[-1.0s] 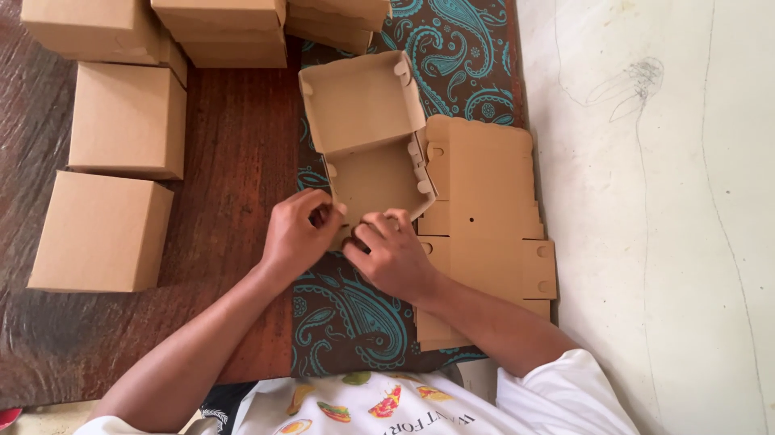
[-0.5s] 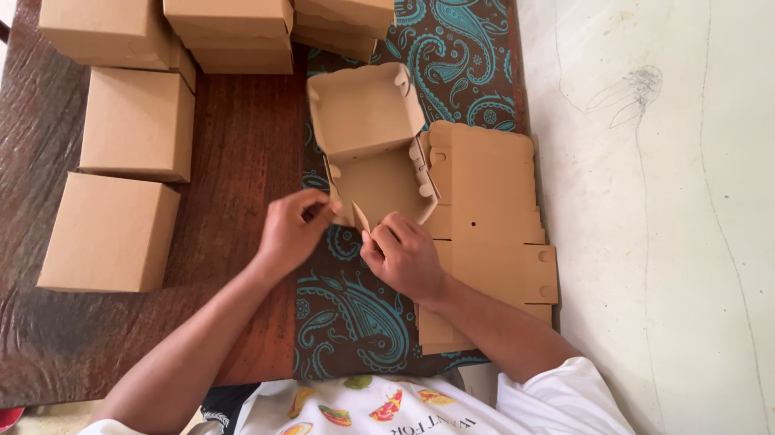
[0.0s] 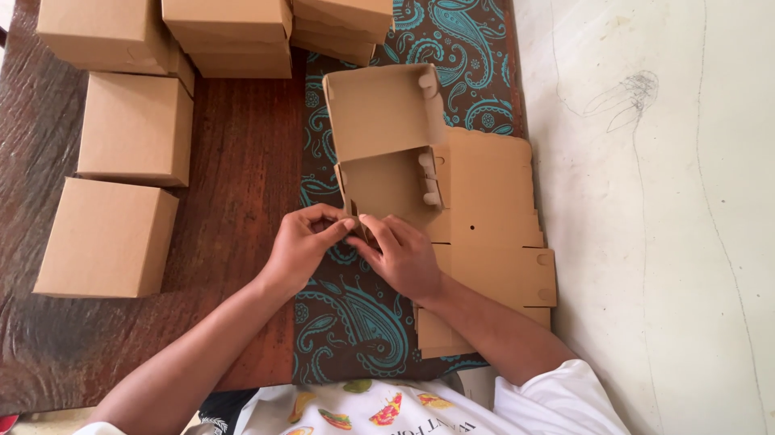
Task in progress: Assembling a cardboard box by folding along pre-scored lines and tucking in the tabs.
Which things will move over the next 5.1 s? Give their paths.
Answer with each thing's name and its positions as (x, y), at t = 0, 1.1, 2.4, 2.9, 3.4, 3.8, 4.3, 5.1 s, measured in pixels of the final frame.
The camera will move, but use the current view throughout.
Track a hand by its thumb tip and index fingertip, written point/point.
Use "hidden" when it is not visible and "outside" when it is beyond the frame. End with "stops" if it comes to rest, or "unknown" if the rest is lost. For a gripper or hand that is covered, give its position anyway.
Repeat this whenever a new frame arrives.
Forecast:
brown cardboard clamshell box: (385, 155) (369, 157) (374, 165) (377, 163) (376, 163) (378, 163) (373, 164) (352, 186)
left hand: (353, 224)/(350, 221) (354, 227)/(350, 230) (333, 226)/(336, 235) (338, 220)/(339, 231) (342, 220)/(344, 229) (347, 225)/(345, 233) (353, 228)/(343, 237) (311, 196)/(307, 165)
right hand: (355, 238)/(365, 221) (363, 241)/(357, 238) (350, 256)/(359, 240) (350, 261)/(358, 239) (343, 261)/(359, 236) (345, 265)/(358, 241) (344, 267)/(351, 242) (343, 290)/(329, 271)

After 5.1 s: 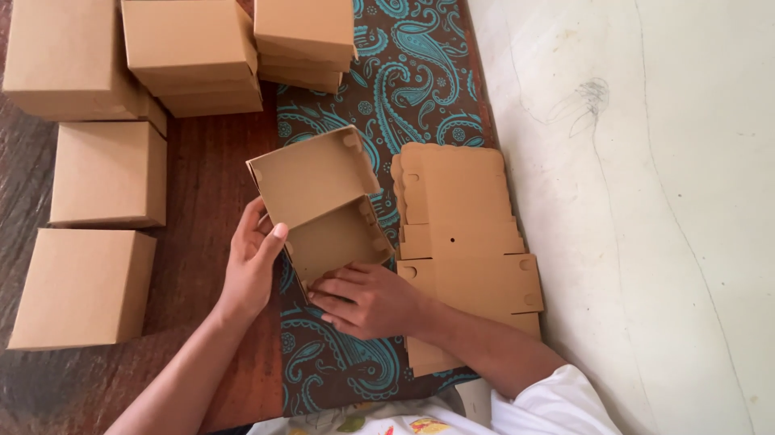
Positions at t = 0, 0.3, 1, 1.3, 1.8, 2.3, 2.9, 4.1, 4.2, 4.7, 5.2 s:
brown cardboard clamshell box: (325, 211) (333, 219) (343, 234) (343, 232) (342, 204) (332, 211) (331, 215) (329, 205) (326, 203) (298, 243) (65, 196)
left hand: (285, 225)/(279, 194) (303, 233)/(292, 193) (288, 235)/(293, 197) (273, 228)/(288, 194) (308, 250)/(298, 195) (303, 240)/(288, 199) (299, 251)/(292, 210) (305, 261)/(303, 205) (299, 258)/(300, 206) (268, 276)/(253, 244) (84, 231)/(28, 214)
right hand: (323, 316)/(307, 297) (371, 268)/(369, 256) (395, 228)/(389, 191) (401, 220)/(394, 187) (389, 227)/(380, 196) (375, 239)/(368, 208) (375, 252)/(364, 229) (380, 238)/(380, 218) (381, 238)/(382, 217) (391, 234)/(385, 207) (388, 228)/(386, 208)

